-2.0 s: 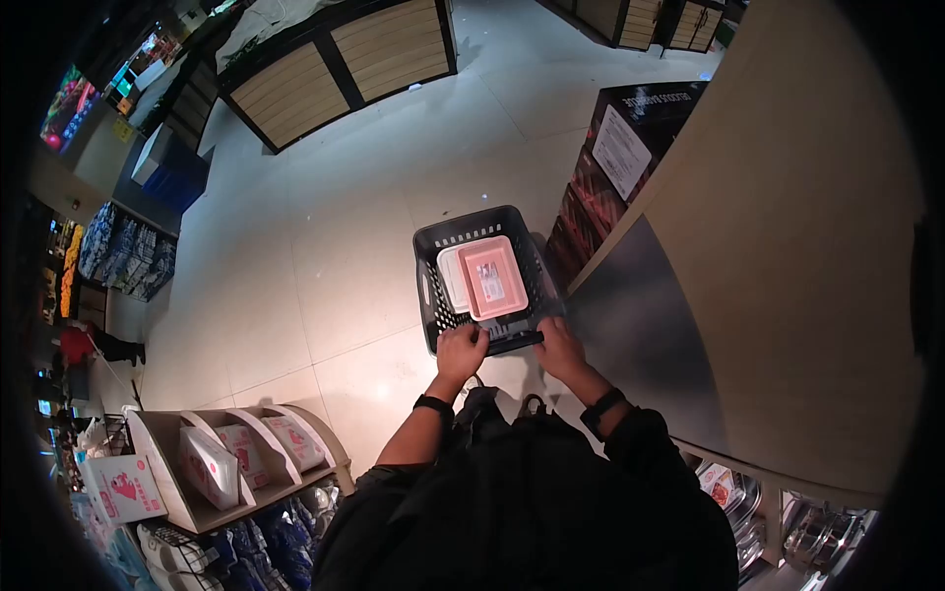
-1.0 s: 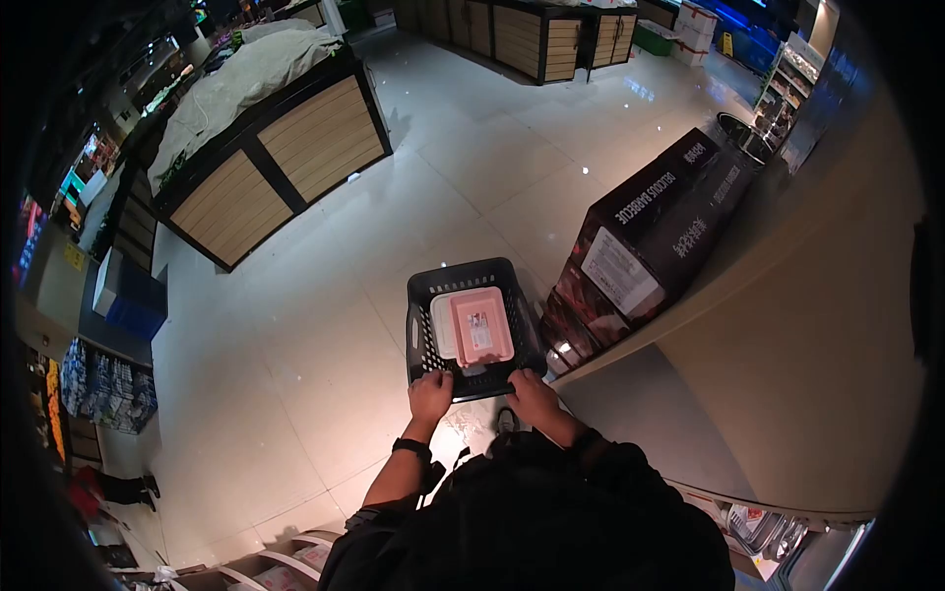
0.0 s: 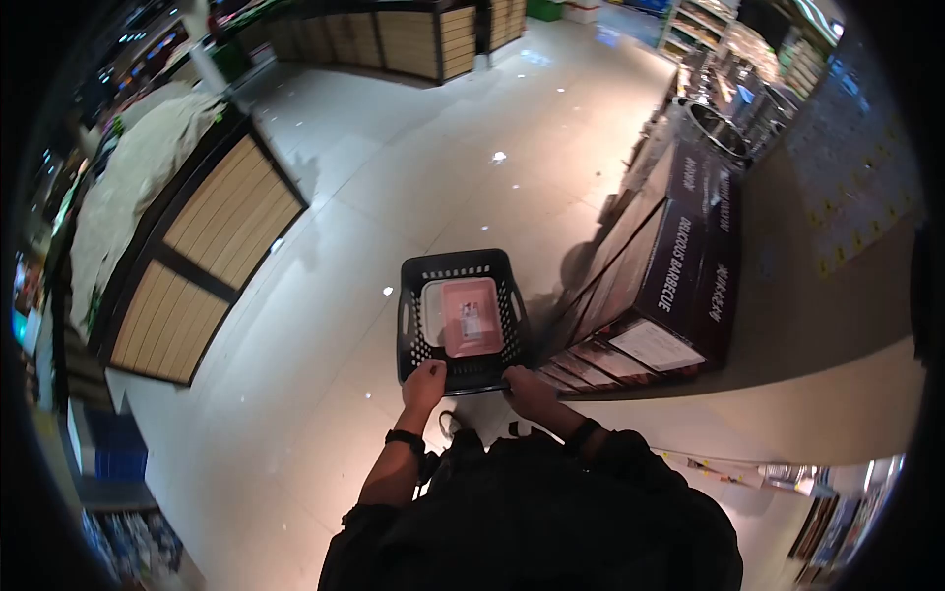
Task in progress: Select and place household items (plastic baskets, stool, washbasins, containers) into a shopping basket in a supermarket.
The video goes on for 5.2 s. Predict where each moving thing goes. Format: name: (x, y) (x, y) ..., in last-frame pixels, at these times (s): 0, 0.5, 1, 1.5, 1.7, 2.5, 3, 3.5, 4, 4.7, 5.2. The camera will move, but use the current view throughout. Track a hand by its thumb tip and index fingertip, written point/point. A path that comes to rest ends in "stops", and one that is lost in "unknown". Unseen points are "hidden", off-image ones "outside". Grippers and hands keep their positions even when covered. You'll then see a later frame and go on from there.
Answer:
dark gray wheeled shopping basket: (462, 318) (472, 294) (495, 272) (501, 252) (513, 241) (528, 213) (539, 198) (554, 186) (560, 177) (567, 159) (577, 150)
left hand: (441, 360)/(439, 360) (436, 303)/(434, 306) (461, 251)/(456, 262) (485, 220)/(479, 233) (493, 202)/(485, 216) (518, 164)/(512, 173) (531, 145)/(526, 153) (547, 125)/(543, 134) (557, 115)/(554, 122) (569, 105)/(566, 112) (581, 92)/(579, 100)
right hand: (506, 387)/(508, 375) (485, 346)/(488, 338) (506, 290)/(505, 286) (522, 248)/(524, 244) (530, 231)/(531, 227) (548, 192)/(549, 189) (560, 170)/(562, 165) (573, 149)/(574, 148) (581, 138)/(583, 136) (594, 123)/(596, 117) (602, 110)/(604, 107)

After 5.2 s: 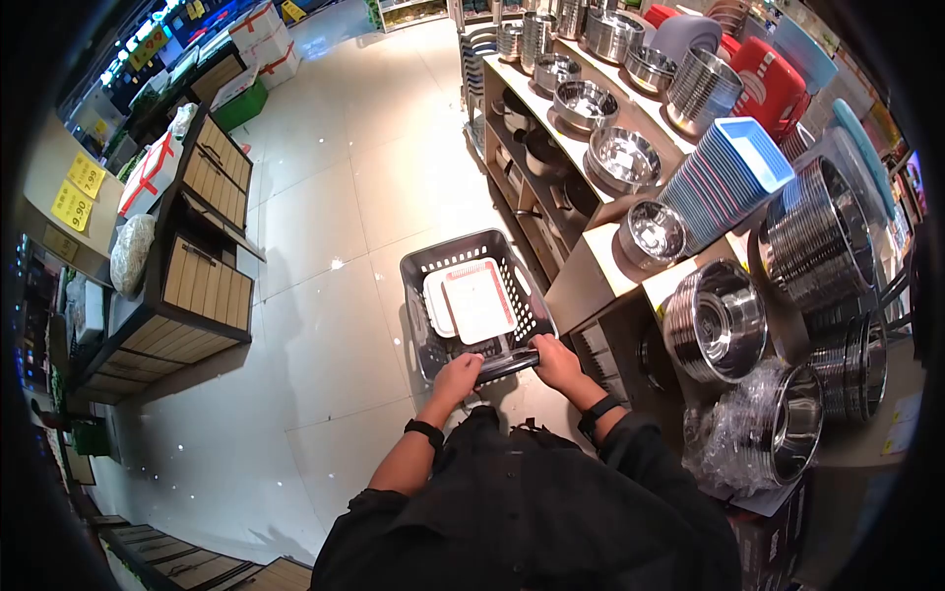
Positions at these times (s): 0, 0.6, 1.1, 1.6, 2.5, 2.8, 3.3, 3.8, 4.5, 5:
dark gray wheeled shopping basket: (472, 303) (463, 272) (459, 249) (453, 232) (446, 220) stops
pink perforated plastic basket: (478, 300) (478, 300) (478, 300) (478, 300) (478, 300) (457, 228) (452, 229) (458, 158) (616, 87) (742, 115)
left hand: (477, 353)/(480, 357) (464, 309)/(468, 318) (449, 275)/(454, 281) (445, 248)/(450, 258) (433, 235)/(441, 243) (428, 247)/(434, 252) (425, 248)/(434, 252) (430, 231)/(432, 226) (555, 113)/(567, 105) (681, 117)/(684, 114)
right hand: (537, 354)/(534, 344) (524, 314)/(518, 301) (507, 284)/(504, 267) (500, 261)/(496, 243) (476, 218)/(489, 216) (482, 240)/(497, 238) (480, 244)/(488, 246) (488, 180)/(497, 181) (648, 152)/(659, 148) (759, 182)/(768, 165)

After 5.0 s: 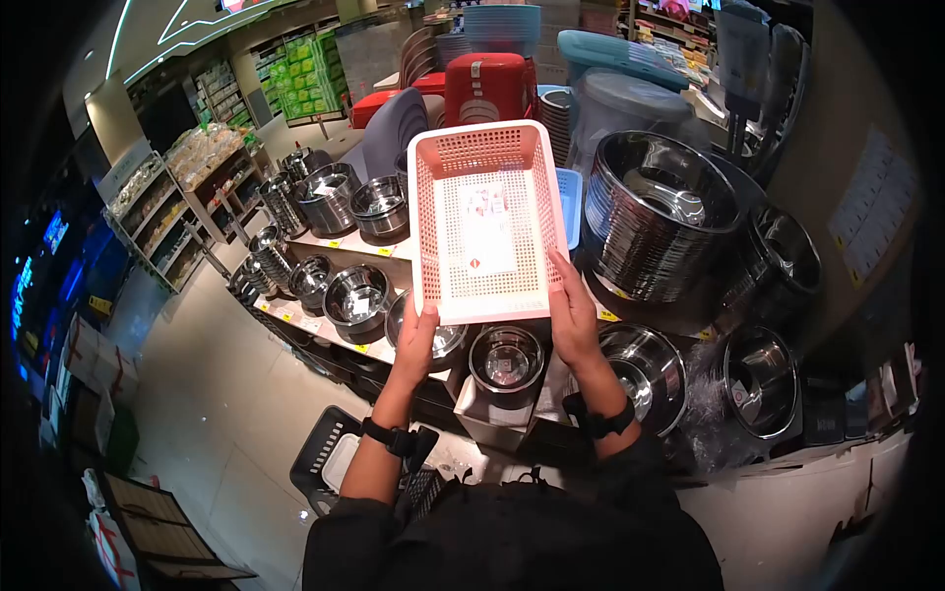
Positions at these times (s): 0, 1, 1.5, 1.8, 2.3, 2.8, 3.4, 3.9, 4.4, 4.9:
dark gray wheeled shopping basket: (343, 464) (343, 464) (343, 464) (343, 464) (343, 464) (354, 474) (339, 470) (331, 463) (317, 453) (292, 442)
pink perforated plastic basket: (486, 223) (533, 199) (534, 203) (530, 201) (519, 207) stops
left hand: (429, 299)/(431, 276) (479, 210)/(478, 201) (483, 220)/(477, 206) (479, 225)/(468, 216) (380, 437)/(354, 432) (385, 527)/(373, 521) (370, 515)/(366, 515) (360, 507)/(350, 503) (340, 493)/(329, 491) (315, 472)/(308, 472)
right hand: (556, 282)/(552, 250) (564, 215)/(578, 200) (571, 241)/(584, 234) (568, 250)/(587, 240) (459, 360)/(462, 323) (402, 492)/(380, 464) (385, 493)/(379, 481) (372, 486)/(365, 474) (353, 474)/(346, 461) (325, 449)/(320, 442)

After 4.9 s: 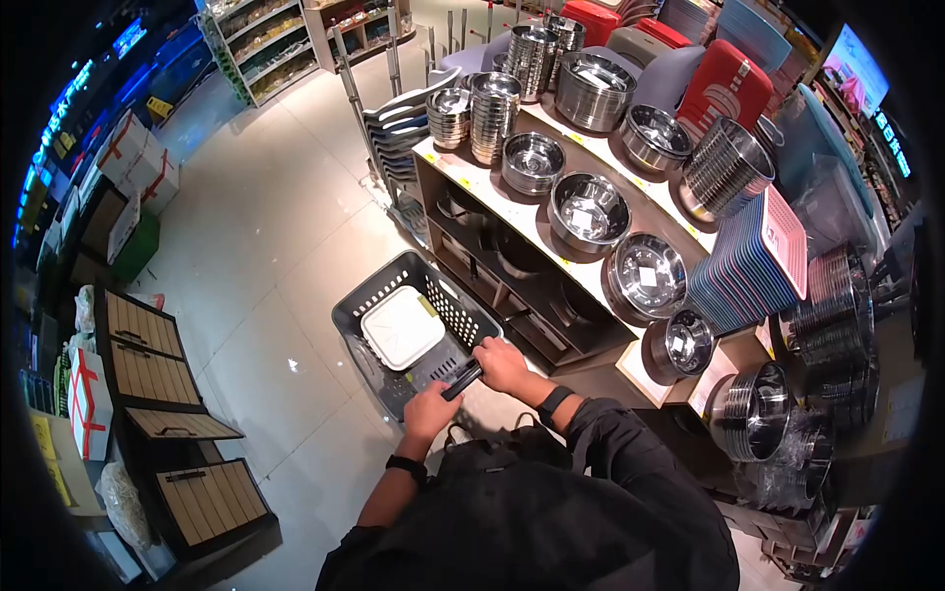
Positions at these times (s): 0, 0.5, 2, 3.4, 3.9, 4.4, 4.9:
dark gray wheeled shopping basket: (413, 332) (391, 286) (322, 219) (320, 187) (338, 152) stops
left hand: (462, 392)/(445, 386) (436, 360)/(419, 353) (359, 272)/(351, 270) (339, 212)/(340, 222) (403, 101)/(416, 116) (431, 90)/(454, 107) (437, 93)/(458, 111)
right hand: (484, 366)/(479, 355) (456, 338)/(454, 324) (384, 253)/(382, 244) (371, 179)/(387, 169) (457, 146)/(473, 157) (470, 131)/(472, 148) (468, 124)/(469, 144)

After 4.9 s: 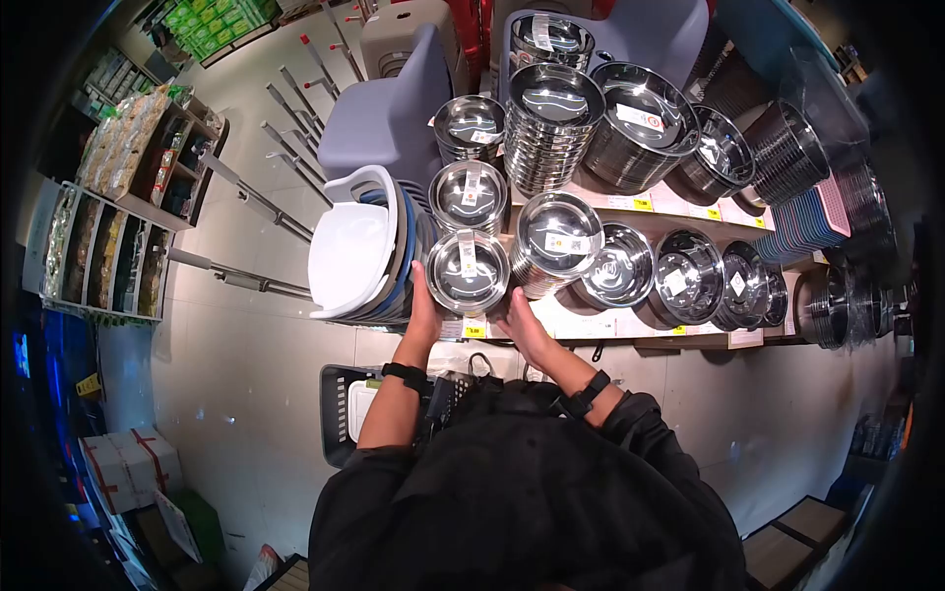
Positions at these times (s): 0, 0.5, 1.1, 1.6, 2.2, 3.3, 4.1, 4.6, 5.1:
dark gray wheeled shopping basket: (363, 412) (363, 412) (363, 412) (363, 412) (363, 412) (363, 412) (373, 455) (356, 465) (327, 449)
left hand: (414, 257)/(453, 249) (464, 206)/(485, 184) (505, 193)/(529, 189) (499, 192)/(517, 187) (505, 192)/(523, 184) (397, 273)/(423, 247) (451, 485)/(435, 472) (444, 487)/(439, 478) (400, 475)/(395, 470)
right hand: (514, 284)/(503, 282) (661, 237)/(630, 224) (605, 207)/(576, 195) (611, 207)/(575, 194) (613, 206)/(576, 193) (651, 281)/(618, 269) (463, 462)/(441, 429) (440, 448)/(416, 432) (391, 438)/(374, 429)

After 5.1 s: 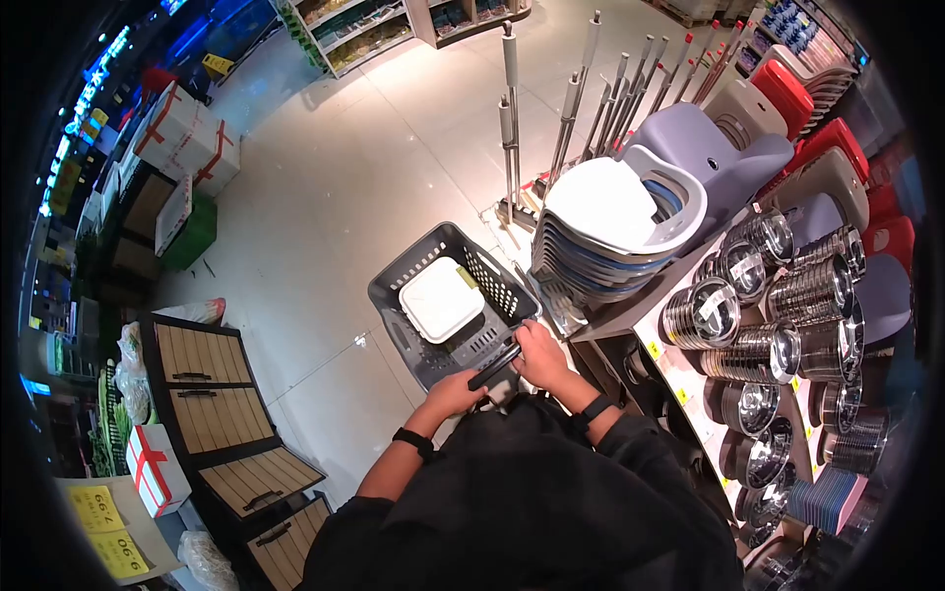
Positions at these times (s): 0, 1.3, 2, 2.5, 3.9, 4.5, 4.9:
dark gray wheeled shopping basket: (450, 306) (365, 223) (388, 167) (384, 135) (440, 71) (465, 55) (478, 48)
left hand: (487, 387)/(480, 377) (410, 297)/(412, 288) (387, 247)/(390, 239) (380, 205)/(385, 200) (397, 118)/(405, 114) (425, 91)/(433, 91) (440, 77)/(449, 78)
right hand: (518, 354)/(517, 334) (449, 276)/(451, 259) (425, 232)/(429, 217) (416, 197)/(422, 185) (426, 120)/(433, 112) (446, 97)/(454, 92) (457, 87)/(465, 83)

